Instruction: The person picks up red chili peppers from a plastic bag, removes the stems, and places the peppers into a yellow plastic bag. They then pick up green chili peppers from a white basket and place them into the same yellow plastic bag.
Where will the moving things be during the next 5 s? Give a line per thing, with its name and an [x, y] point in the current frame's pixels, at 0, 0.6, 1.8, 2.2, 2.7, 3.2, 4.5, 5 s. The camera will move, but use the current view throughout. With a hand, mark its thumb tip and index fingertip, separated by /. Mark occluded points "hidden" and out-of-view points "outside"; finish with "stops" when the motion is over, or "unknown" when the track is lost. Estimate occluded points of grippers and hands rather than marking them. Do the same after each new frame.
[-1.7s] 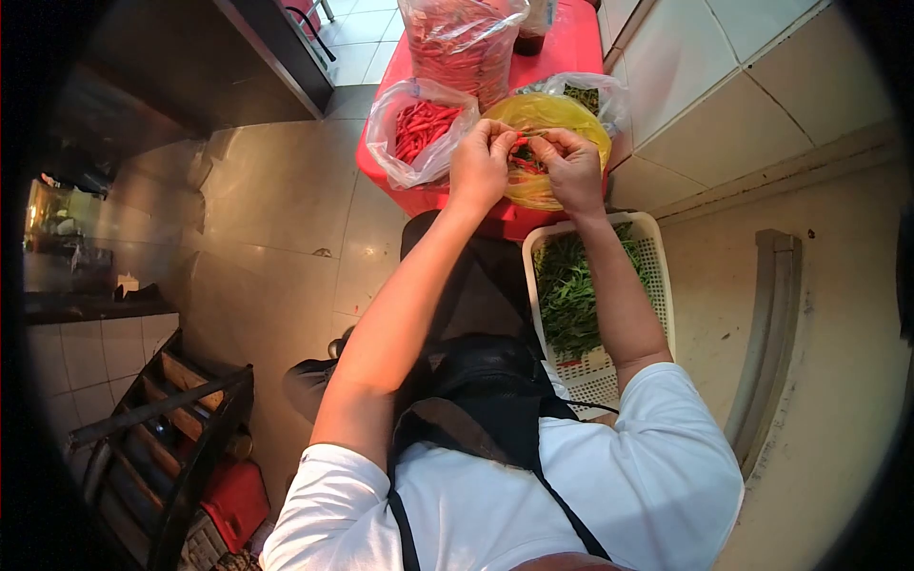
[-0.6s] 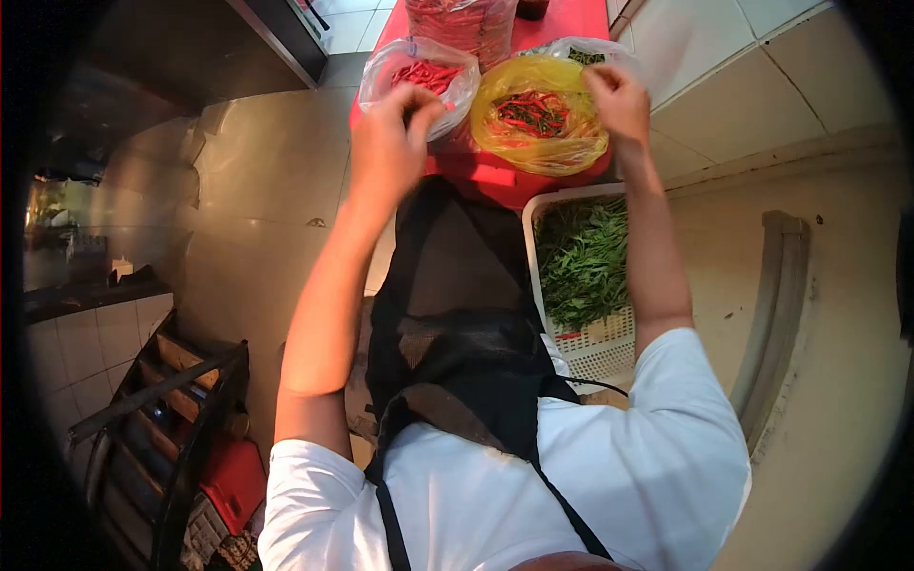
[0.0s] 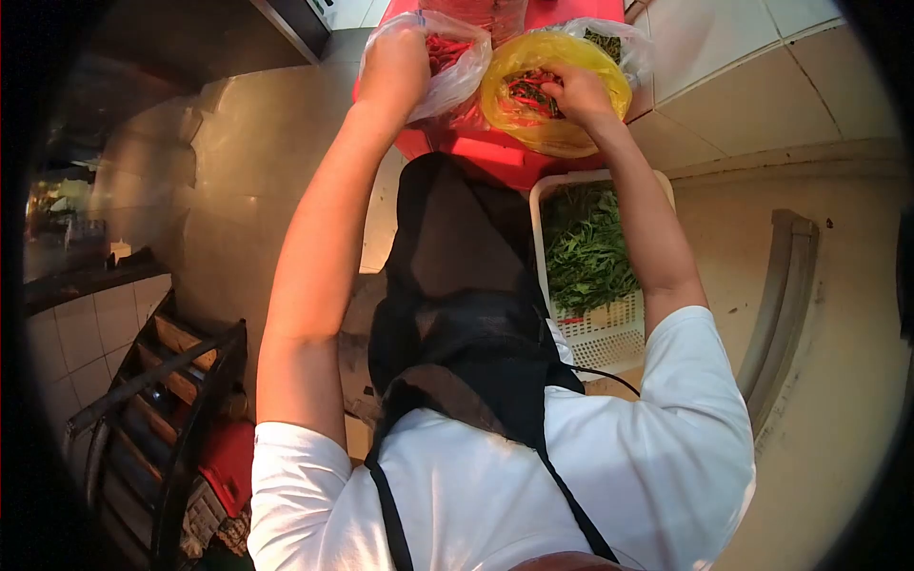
red chili pepper: hidden [553, 80] [501, 140] [450, 191] [455, 142] hidden hidden hidden
left hand: [422, 44]/[420, 41] [545, 94]/[548, 94] [505, 148]/[501, 152] [455, 204]/[450, 197] [461, 153]/[450, 137] [434, 54]/[418, 48] [535, 122]/[514, 107] [554, 80]/[552, 77]
right hand: [542, 84]/[544, 72] [563, 85]/[564, 78] [523, 139]/[526, 135] [461, 184]/[459, 183] [526, 135]/[521, 141] [609, 30]/[611, 22] [554, 106]/[552, 87] [555, 85]/[555, 73]

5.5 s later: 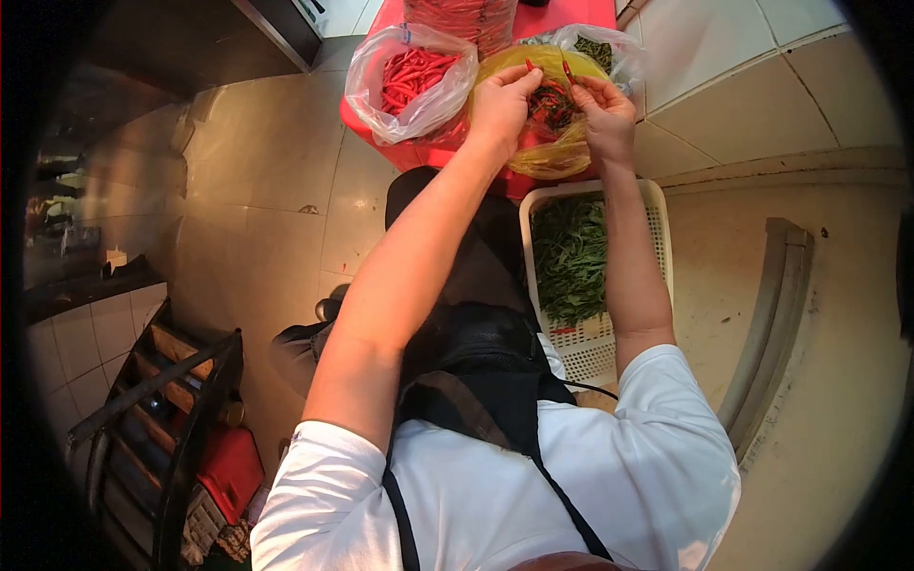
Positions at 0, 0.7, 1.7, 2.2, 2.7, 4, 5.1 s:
red chili pepper: [567, 70] [556, 91] [517, 109] [479, 124] [464, 110] hidden hidden
left hand: [539, 74]/[541, 72] [537, 71]/[530, 65] [530, 116]/[529, 107] [481, 128]/[484, 116] [461, 116]/[462, 108] [511, 117]/[493, 106] [497, 220]/[493, 212]
right hand: [575, 85]/[575, 75] [577, 93]/[582, 80] [547, 111]/[542, 111] [511, 126]/[502, 126] [528, 113]/[519, 114] [530, 109]/[535, 94] [508, 212]/[503, 210]

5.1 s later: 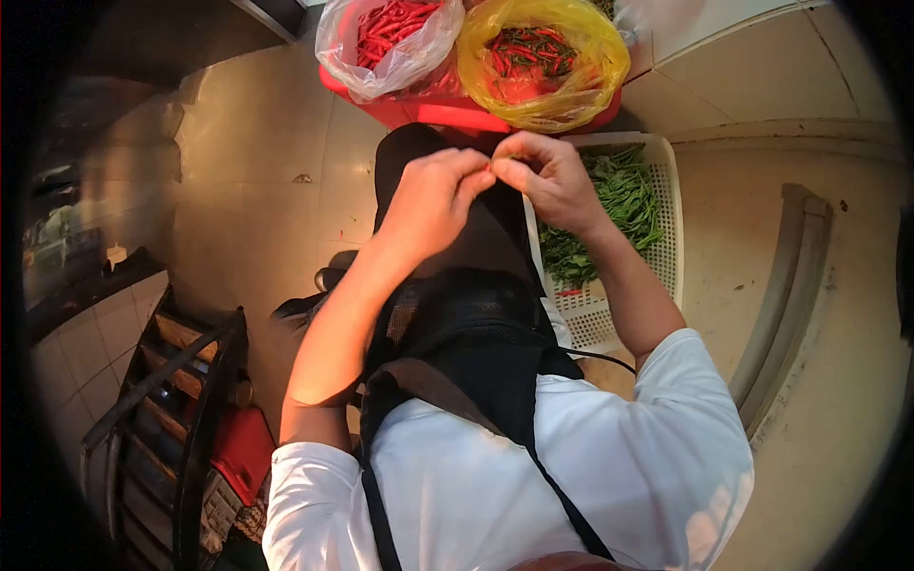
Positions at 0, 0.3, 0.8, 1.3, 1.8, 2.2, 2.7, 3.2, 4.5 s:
yellow plastic bag: [543, 60] [543, 60] [543, 60] [543, 60] [543, 60] [543, 60] [542, 59] [501, 127] [430, 237]
red chili pepper: [488, 167] [486, 187] [460, 146] hidden hidden hidden hidden hidden hidden
red chili pepper: hidden hidden hidden [464, 168] [445, 172] [434, 94] hidden hidden hidden
left hand: [489, 176]/[485, 167] [491, 196]/[494, 192] [473, 151]/[478, 156] [453, 148]/[471, 147] [450, 179]/[456, 178] [429, 107]/[426, 80] [509, 87]/[489, 82] [429, 187]/[429, 176] [384, 259]/[339, 235]
right hand: [501, 166]/[496, 165] [544, 101]/[544, 97] [547, 82]/[547, 69] [484, 175]/[472, 166] [458, 180]/[459, 171] outside [592, 66]/[607, 70] [595, 113]/[566, 87] [514, 196]/[509, 177]

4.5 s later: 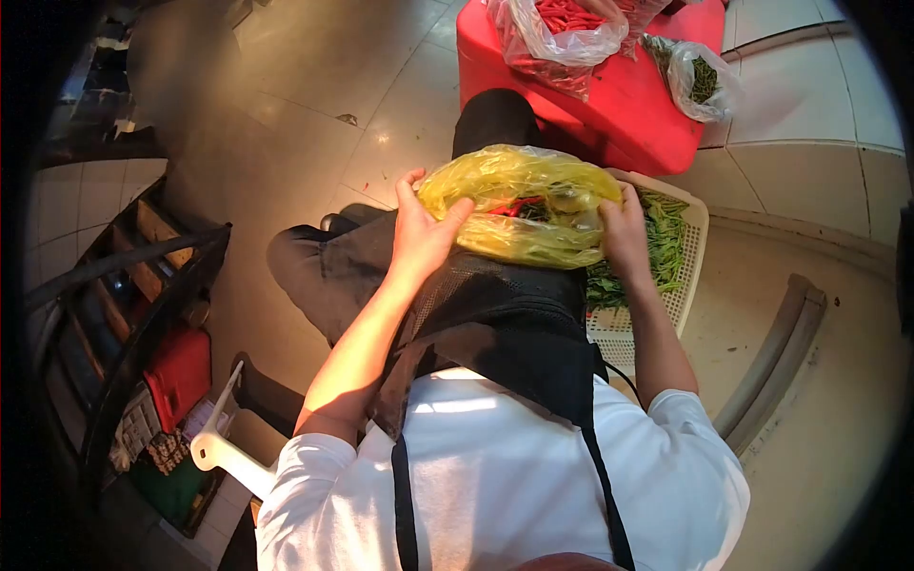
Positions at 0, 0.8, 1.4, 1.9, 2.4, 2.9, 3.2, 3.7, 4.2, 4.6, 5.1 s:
red chili pepper: hidden hidden hidden [495, 185] [506, 176] [508, 177] [497, 182] [477, 158] hidden hidden hidden
left hand: [477, 207]/[426, 168] [473, 202]/[441, 144] [457, 209]/[474, 187] [459, 199]/[470, 172] [500, 176]/[506, 159] [501, 184]/[499, 178] [493, 186]/[495, 181] [480, 168]/[483, 157] [494, 179]/[492, 172] [500, 184]/[505, 182] [512, 164]/[515, 163]
right hand: [602, 200]/[599, 183] [542, 216]/[543, 200] [525, 221]/[520, 191] [528, 200]/[515, 177] [517, 186]/[521, 167] [522, 175]/[526, 169] [529, 170]/[527, 175] [513, 194]/[511, 190] [518, 177]/[523, 171] [522, 179]/[514, 179] [530, 155]/[527, 151]

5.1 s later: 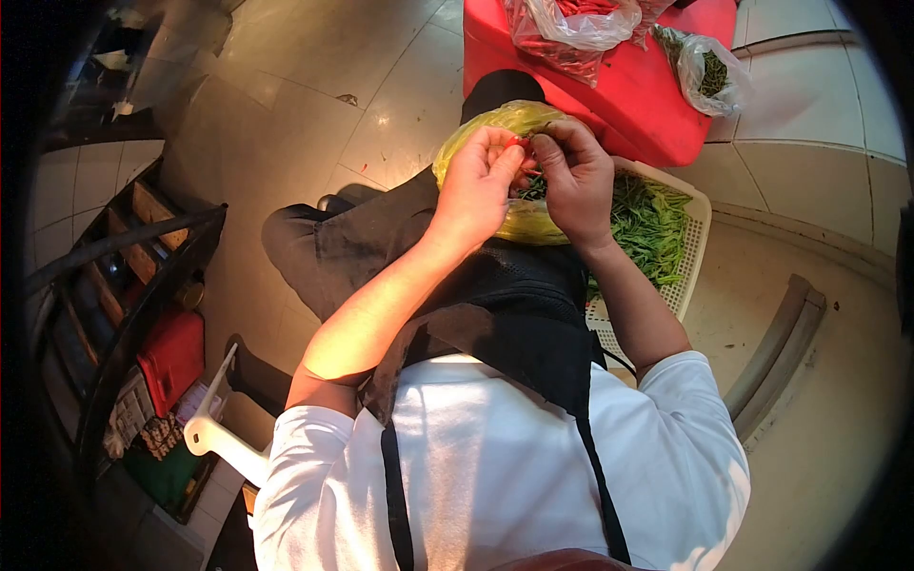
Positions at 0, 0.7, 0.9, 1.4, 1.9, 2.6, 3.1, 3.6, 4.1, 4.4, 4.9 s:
bunch of red chili peppers: [514, 144] [476, 130] [469, 125] [461, 136] [495, 134] [505, 147] [510, 146] [535, 127] hidden hidden hidden
left hand: [519, 145]/[523, 144] [472, 131]/[478, 126] [470, 126]/[481, 123] [465, 137]/[483, 140] [502, 131]/[516, 130] [507, 155]/[509, 153] [507, 153]/[519, 154] [531, 131]/[517, 98] [499, 117]/[481, 84] [514, 117]/[497, 85] [446, 116]/[428, 90]
right hand: [539, 136]/[536, 133] [550, 187]/[555, 182] [541, 186]/[540, 174] [533, 182]/[538, 171] [523, 153]/[517, 161] [533, 151]/[526, 159] [525, 169]/[527, 149] [556, 130]/[551, 106] outside [566, 4]/outside [607, 9]/[607, 1]

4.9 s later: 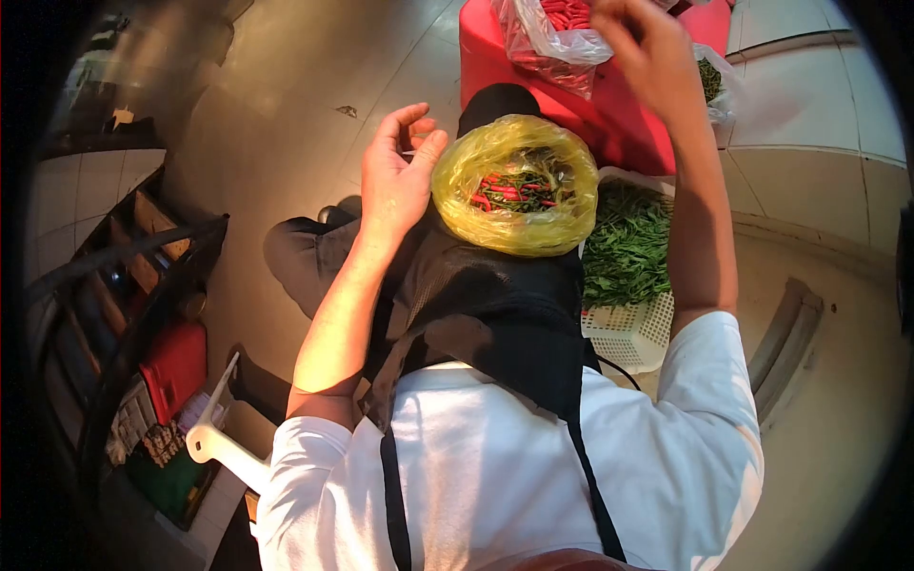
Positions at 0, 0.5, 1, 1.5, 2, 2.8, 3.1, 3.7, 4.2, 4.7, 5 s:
red chili pepper: hidden hidden hidden [493, 167] [505, 163] [516, 182] [517, 134] hidden hidden hidden hidden
red chili pepper: hidden hidden [499, 182] [534, 175] [509, 173] [514, 192] [512, 141] hidden hidden hidden hidden
red chili pepper: hidden hidden hidden hidden hidden hidden hidden hidden [488, 180] [495, 180] [524, 165]
left hand: [442, 133]/[424, 107] [475, 204]/[451, 151] [465, 179]/[446, 138] [473, 168]/[469, 169] [497, 175]/[498, 171] [502, 189]/[503, 184] [499, 142]/[499, 135] outside [473, 185]/[464, 159] [475, 170]/[481, 157] [475, 169]/[459, 132]
right hand: [597, 24]/[598, 15] [514, 199]/[515, 189] [521, 199]/[523, 179] [536, 180]/[533, 174] [516, 178]/[518, 173] [542, 170]/[536, 173] [564, 162]/[565, 166] [537, 201]/[540, 189] [496, 194]/[500, 171] [505, 189]/[507, 178] [524, 179]/[524, 163]

